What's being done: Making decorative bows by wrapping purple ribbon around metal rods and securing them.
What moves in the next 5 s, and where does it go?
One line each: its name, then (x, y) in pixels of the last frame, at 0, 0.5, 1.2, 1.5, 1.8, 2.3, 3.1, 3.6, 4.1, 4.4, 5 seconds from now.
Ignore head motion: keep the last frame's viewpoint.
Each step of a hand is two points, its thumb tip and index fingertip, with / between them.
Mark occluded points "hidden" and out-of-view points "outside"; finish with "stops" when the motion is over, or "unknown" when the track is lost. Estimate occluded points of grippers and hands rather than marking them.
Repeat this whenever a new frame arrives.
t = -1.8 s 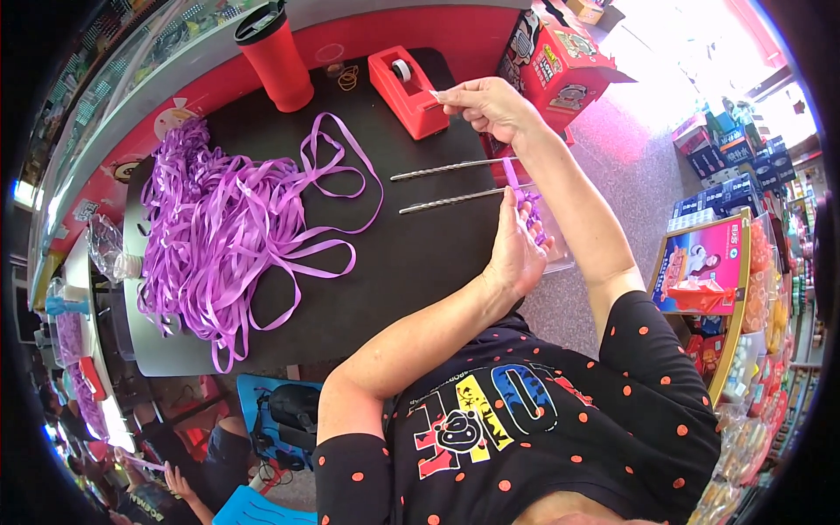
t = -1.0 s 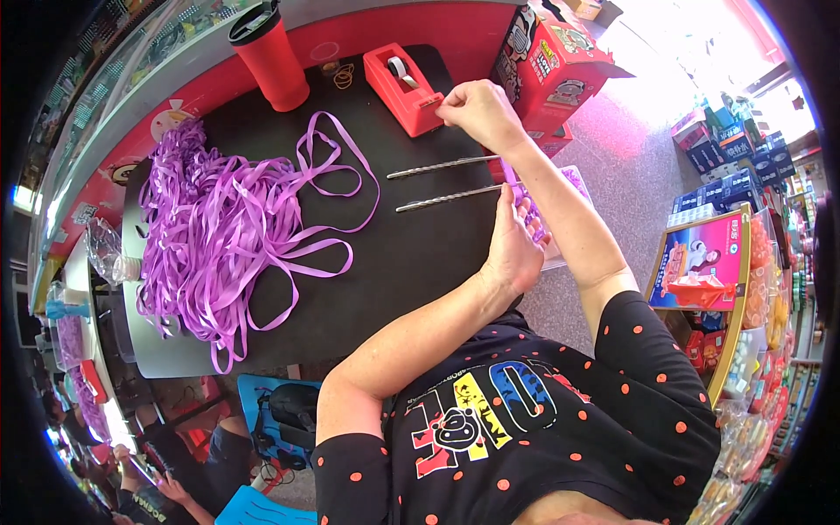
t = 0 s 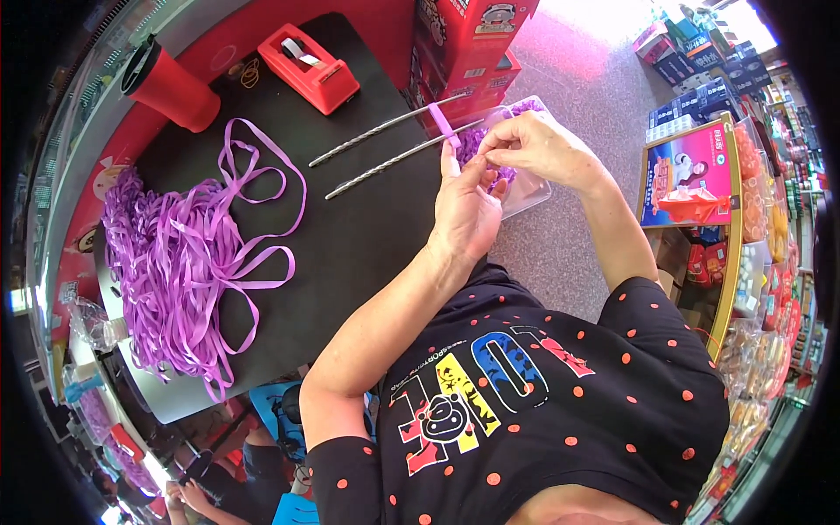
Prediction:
left hand: (487, 152)/(455, 134) (485, 157)/(452, 136) (485, 160)/(453, 138) (488, 160)/(455, 139) (489, 159)/(455, 140) (486, 171)/(455, 144) (489, 177)/(453, 144) (479, 165)/(456, 131) (467, 163)/(459, 126) (462, 159)/(459, 128) (459, 157)/(456, 132)
right hand: (494, 158)/(486, 153) (507, 139)/(497, 128) (452, 118)/(454, 118) (447, 121)/(453, 117) (449, 121)/(459, 117) (444, 127)/(423, 127) (464, 113)/(453, 125) (464, 112)/(451, 124) (462, 110)/(454, 120) (453, 123)/(443, 128) (436, 131)/(423, 142)

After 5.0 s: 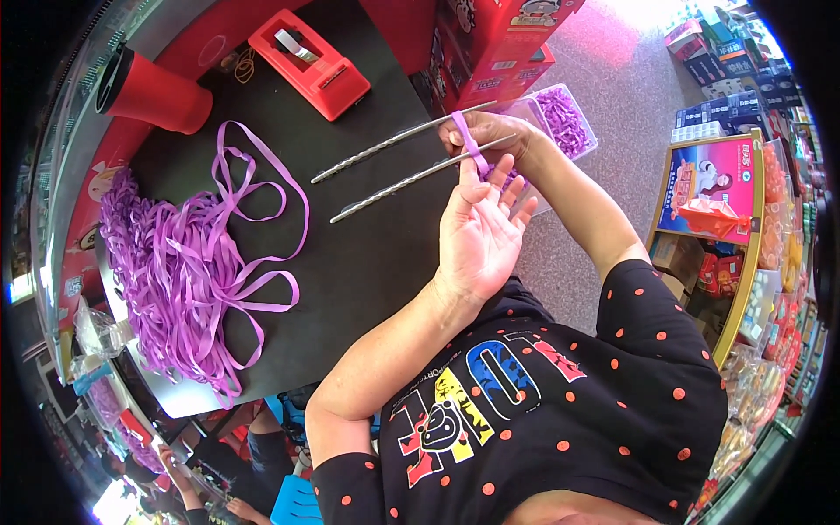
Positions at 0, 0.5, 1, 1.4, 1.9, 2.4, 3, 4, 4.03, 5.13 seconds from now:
purple ribbon: (470, 143) (474, 151) (465, 139) (473, 130) (524, 105) hidden hidden hidden hidden hidden
purple ribbon: (245, 189) (245, 189) (245, 189) (245, 189) (245, 189) (245, 189) (235, 195) (650, 100) (650, 92) (451, 118)
left hand: (484, 182)/(482, 143) (484, 181)/(482, 144) (482, 177)/(486, 145) (513, 218)/(512, 179) (333, 387)/(320, 323) (332, 324)/(333, 307) (336, 319)/(332, 308) (627, 81)/(623, 95) (634, 74)/(627, 89) (449, 101)/(453, 91)
right hand: (458, 138)/(442, 147) (481, 140)/(454, 129) (516, 116)/(488, 102) (458, 116)/(453, 115) (517, 97)/(519, 102) (380, 109)/(367, 100) (239, 181)/(243, 164) (675, 92)/(646, 72) (676, 92)/(649, 76) (457, 131)/(446, 129)

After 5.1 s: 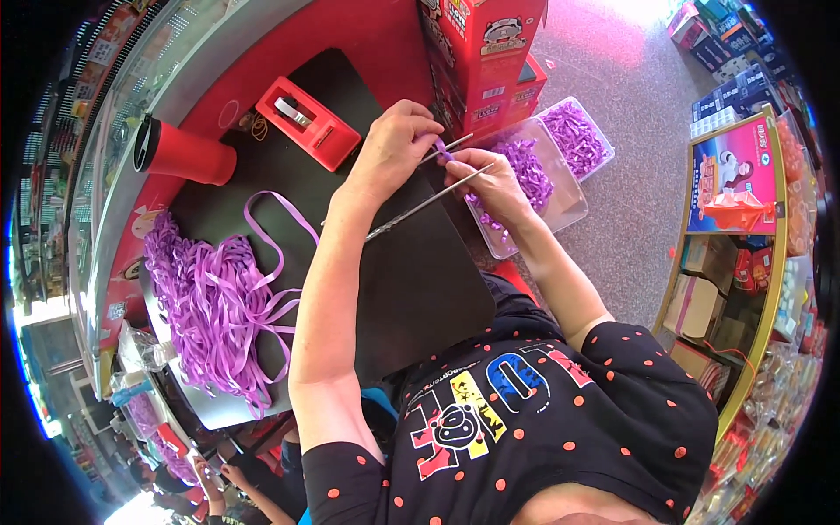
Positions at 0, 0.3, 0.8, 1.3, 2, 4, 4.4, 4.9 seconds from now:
purple ribbon: (444, 154) (453, 160) (451, 173) (452, 168) (452, 170) (459, 178) stops
right hand: (450, 165)/(442, 164) (450, 164)/(442, 161) (465, 151)/(453, 140) (451, 165)/(443, 150) (452, 162)/(448, 151) (469, 178)/(471, 173) (465, 186)/(469, 189) (465, 191)/(472, 192)

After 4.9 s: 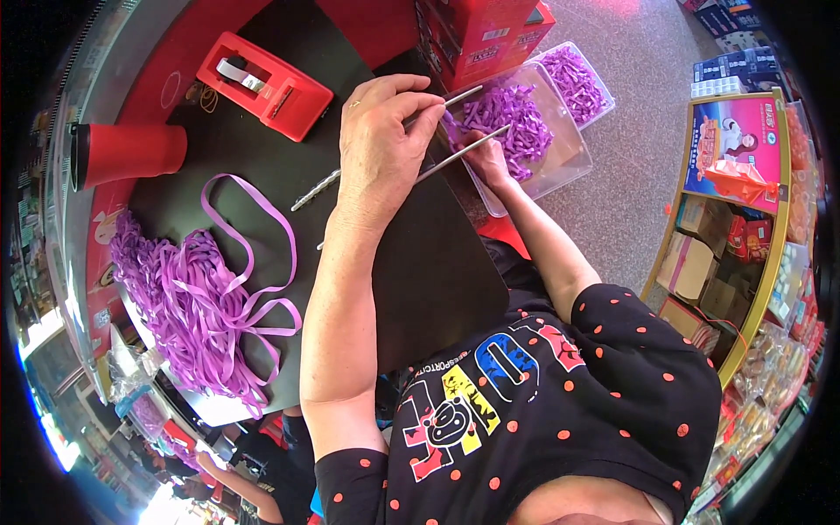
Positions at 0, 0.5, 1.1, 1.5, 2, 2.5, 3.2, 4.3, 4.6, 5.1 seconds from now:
purple ribbon: (450, 130) (448, 131) (459, 149) (474, 165) (485, 184) (532, 239) (399, 31) (411, 62) (462, 122) (470, 147)
right hand: (457, 142)/(465, 143) (455, 149)/(460, 141) (482, 195)/(476, 186) (514, 241)/(511, 235) (528, 260)/(525, 237) (599, 346)/(592, 355) outside outside (410, 43)/(389, 44) (520, 194)/(511, 169)

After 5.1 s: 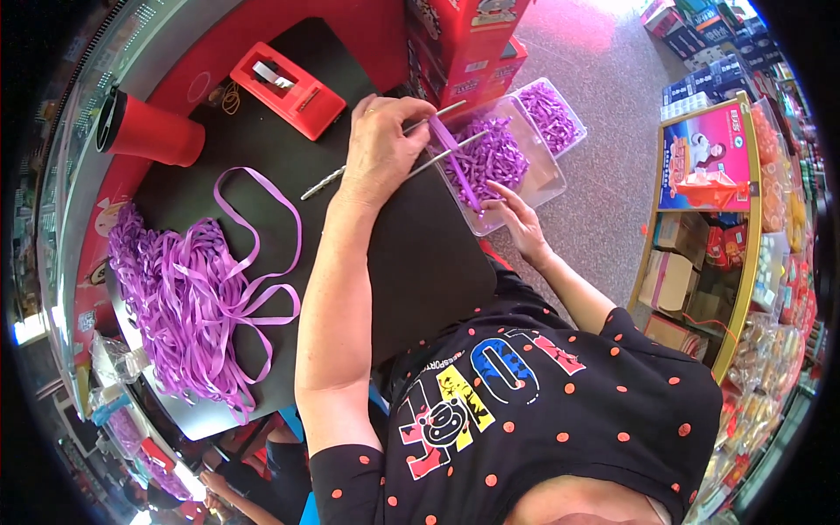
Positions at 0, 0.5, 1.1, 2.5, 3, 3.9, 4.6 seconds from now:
purple ribbon: (454, 160) (472, 182) (476, 139) (445, 134) (434, 110) (447, 133) (445, 138)
left hand: (426, 125)/(428, 115) (425, 123)/(434, 110) (426, 121)/(431, 95) (426, 125)/(406, 72) (429, 123)/(406, 67) (425, 126)/(419, 73) (418, 118)/(403, 82)
right hand: (499, 205)/(490, 184) (535, 248)/(521, 217) (585, 125)/(537, 88) (472, 138)/(451, 123) (443, 58)/(417, 56) (452, 123)/(433, 116) (478, 158)/(475, 133)

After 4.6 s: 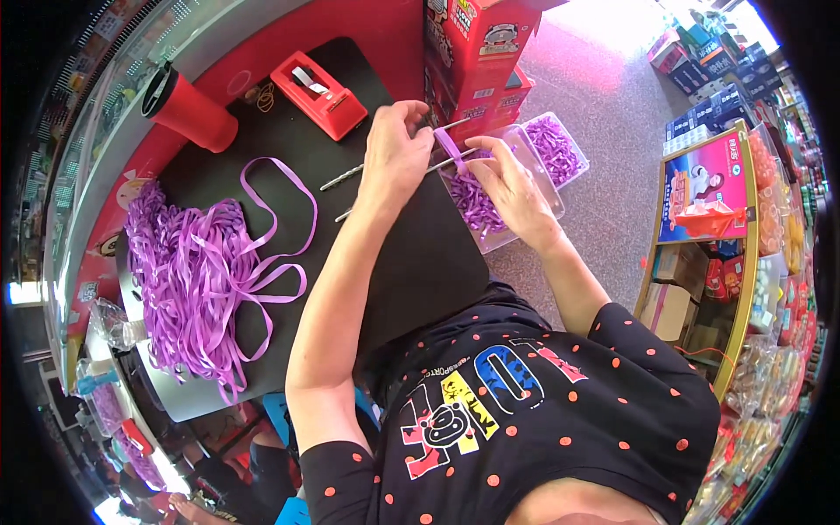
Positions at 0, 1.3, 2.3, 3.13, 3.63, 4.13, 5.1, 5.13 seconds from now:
piece of clear tape: hidden hidden (324, 83) (354, 99) (355, 98) (445, 131) hidden hidden
left hand: (428, 129)/(418, 98) (430, 164)/(461, 159) (440, 160)/(472, 157) (440, 159)/(470, 151) (438, 157)/(473, 144) (457, 161)/(480, 155) (496, 180)/(467, 155) (495, 179)/(466, 154)
right hand: (478, 166)/(477, 145) (513, 116)/(494, 104) (329, 82)/(344, 86) (356, 99)/(364, 102) (359, 101)/(367, 102) (443, 115)/(447, 133) (510, 162)/(505, 154) (512, 164)/(506, 157)

